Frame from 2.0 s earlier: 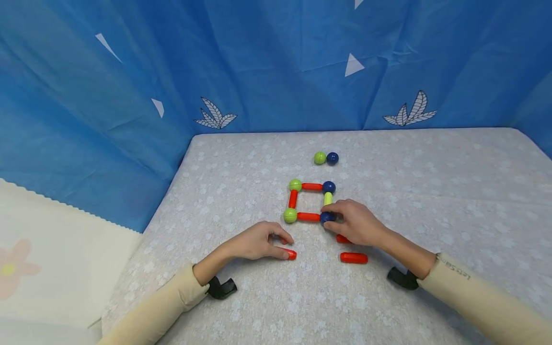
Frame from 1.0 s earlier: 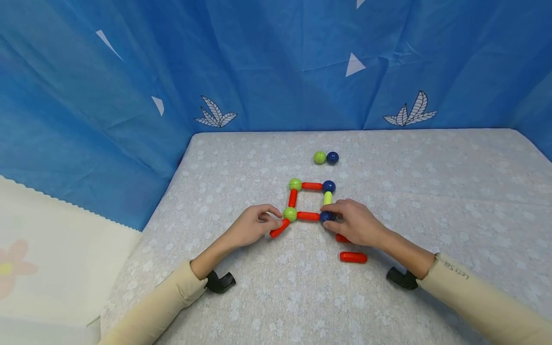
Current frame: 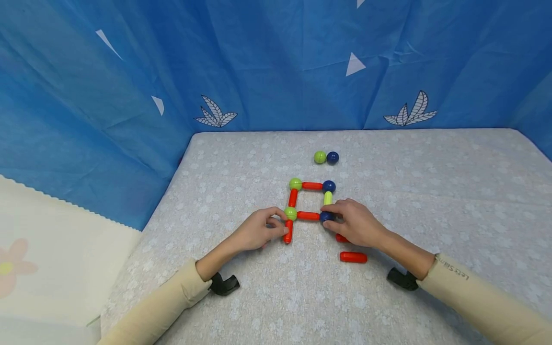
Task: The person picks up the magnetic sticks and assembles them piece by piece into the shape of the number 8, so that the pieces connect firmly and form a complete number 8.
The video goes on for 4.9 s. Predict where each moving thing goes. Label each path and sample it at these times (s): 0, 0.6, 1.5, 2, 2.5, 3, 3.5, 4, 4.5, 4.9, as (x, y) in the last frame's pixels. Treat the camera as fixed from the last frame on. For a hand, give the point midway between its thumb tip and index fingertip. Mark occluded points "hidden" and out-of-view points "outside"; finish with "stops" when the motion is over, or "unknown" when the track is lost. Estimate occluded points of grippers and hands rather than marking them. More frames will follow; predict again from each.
lime green ball: (320, 157) (320, 157) (320, 157) (320, 159) (321, 158) (306, 162) (286, 208) (286, 254) stops
left hand: (287, 228) (286, 226) (324, 152) (323, 158) (324, 157) (308, 161) (287, 206) (289, 256) stops

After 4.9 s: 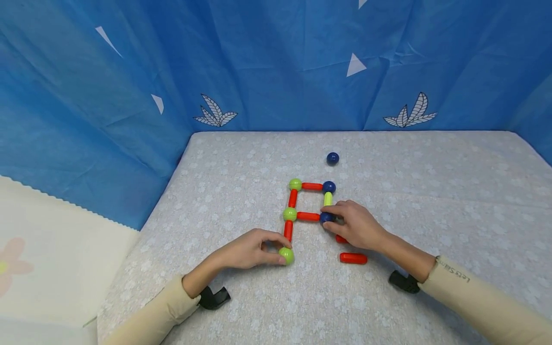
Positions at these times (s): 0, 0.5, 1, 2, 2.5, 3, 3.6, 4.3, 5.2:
red magnetic stick: (354, 258) (354, 258) (354, 258) (354, 258) (354, 258) (352, 256) (326, 255) (307, 256) (304, 254)
right hand: (323, 220) (323, 221) (323, 220) (324, 219) (342, 248) (348, 263) (323, 260) (303, 261) (301, 259)

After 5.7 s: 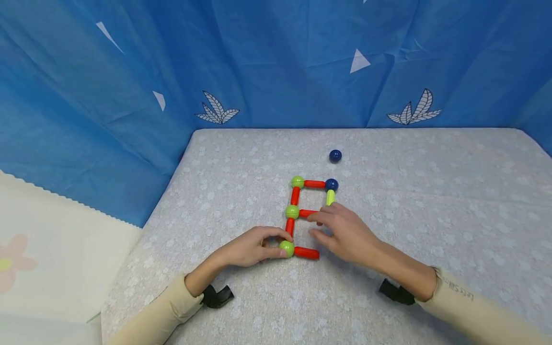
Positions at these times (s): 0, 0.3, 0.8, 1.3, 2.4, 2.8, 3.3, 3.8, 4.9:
dark blue ball: (336, 156) (336, 156) (336, 156) (334, 156) (335, 217) (334, 250) (329, 255) stops
right hand: (309, 230) (333, 172) (339, 151) (337, 154) (336, 220) (334, 255) (329, 262) (329, 261) (346, 246)

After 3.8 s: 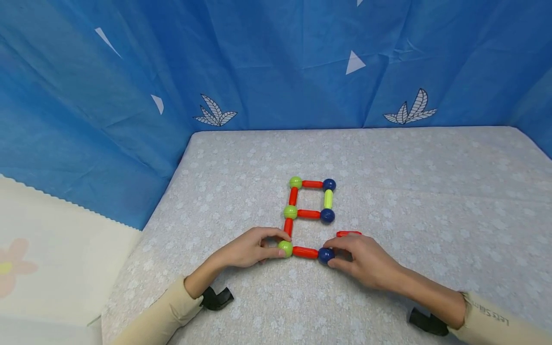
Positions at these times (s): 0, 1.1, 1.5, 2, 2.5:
red magnetic stick: (348, 234) (351, 236) (348, 239) (332, 236) (327, 235)
right hand: (326, 261) (343, 245) (343, 244) (330, 237) (325, 238)

